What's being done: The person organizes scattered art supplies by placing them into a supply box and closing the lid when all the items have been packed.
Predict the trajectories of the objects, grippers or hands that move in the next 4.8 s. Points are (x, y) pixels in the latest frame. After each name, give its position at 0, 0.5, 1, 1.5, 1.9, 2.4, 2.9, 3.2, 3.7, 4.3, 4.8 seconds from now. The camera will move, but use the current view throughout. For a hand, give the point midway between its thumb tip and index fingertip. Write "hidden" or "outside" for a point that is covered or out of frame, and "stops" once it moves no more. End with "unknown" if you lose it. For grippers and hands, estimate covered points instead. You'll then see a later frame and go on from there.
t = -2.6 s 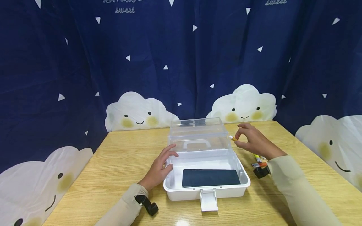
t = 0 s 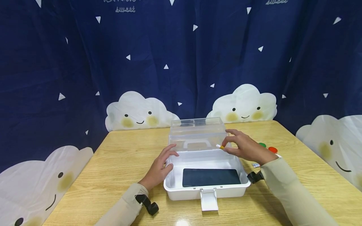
right hand: (225, 150) (226, 151) (226, 151) (227, 150) (231, 148) (236, 148) (239, 149) (241, 149) (246, 149) (249, 151) (252, 151)

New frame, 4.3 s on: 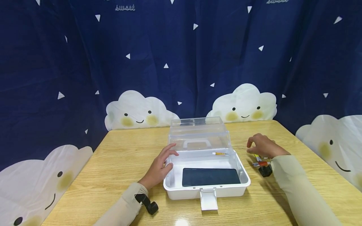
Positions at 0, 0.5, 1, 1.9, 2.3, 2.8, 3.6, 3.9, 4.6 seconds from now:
yellow pen with white cap: (257, 156) (257, 156) (257, 156) (256, 154) (255, 153) (254, 153) (254, 153) (254, 153) (253, 149)
right hand: (249, 150) (252, 151) (253, 152) (257, 154) (257, 155) (258, 156) (258, 156) (258, 156) (256, 152)

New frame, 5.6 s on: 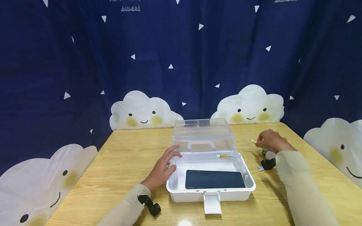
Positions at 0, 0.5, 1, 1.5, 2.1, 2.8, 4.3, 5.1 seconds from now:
yellow pen with white cap: (256, 143) (256, 139) (250, 137) (246, 136) (239, 137) (232, 139) (224, 148) (224, 149)
right hand: (260, 145) (257, 140) (251, 139) (248, 138) (242, 139) (235, 141) (226, 149) (227, 151)

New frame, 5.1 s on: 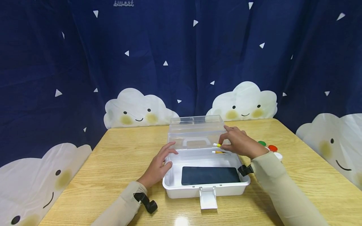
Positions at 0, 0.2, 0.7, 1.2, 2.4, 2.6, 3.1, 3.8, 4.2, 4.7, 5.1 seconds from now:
right hand: (222, 148) (222, 148) (221, 148) (221, 149) (220, 148) (220, 148) (224, 144) (229, 140) (233, 139) (237, 138) (239, 140)

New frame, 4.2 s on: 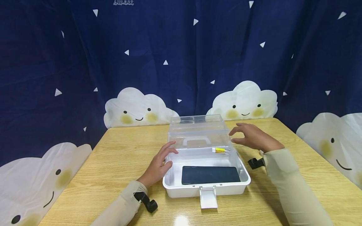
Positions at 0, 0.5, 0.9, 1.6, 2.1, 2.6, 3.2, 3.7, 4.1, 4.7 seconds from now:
red-orange pen with clear cap: hidden hidden hidden (262, 162) (262, 162) (262, 162) (261, 162) (260, 162) (260, 162) (253, 151)
right hand: (233, 139) (237, 138) (239, 140) (251, 150) (258, 157) (263, 161) (264, 162) (263, 162) (263, 162) (256, 152)

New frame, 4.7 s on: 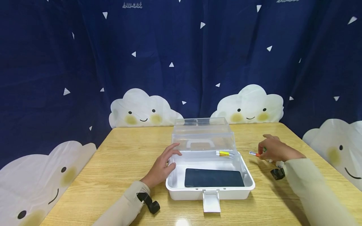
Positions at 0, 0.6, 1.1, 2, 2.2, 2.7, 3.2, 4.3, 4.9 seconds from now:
red-orange pen with clear cap: (259, 155) (251, 146) (248, 139) (243, 138) (240, 138) (234, 139) (229, 141) (226, 146) (226, 147)
right hand: (262, 157) (254, 147) (250, 142) (246, 141) (243, 140) (239, 142) (232, 144) (229, 149) (230, 150)

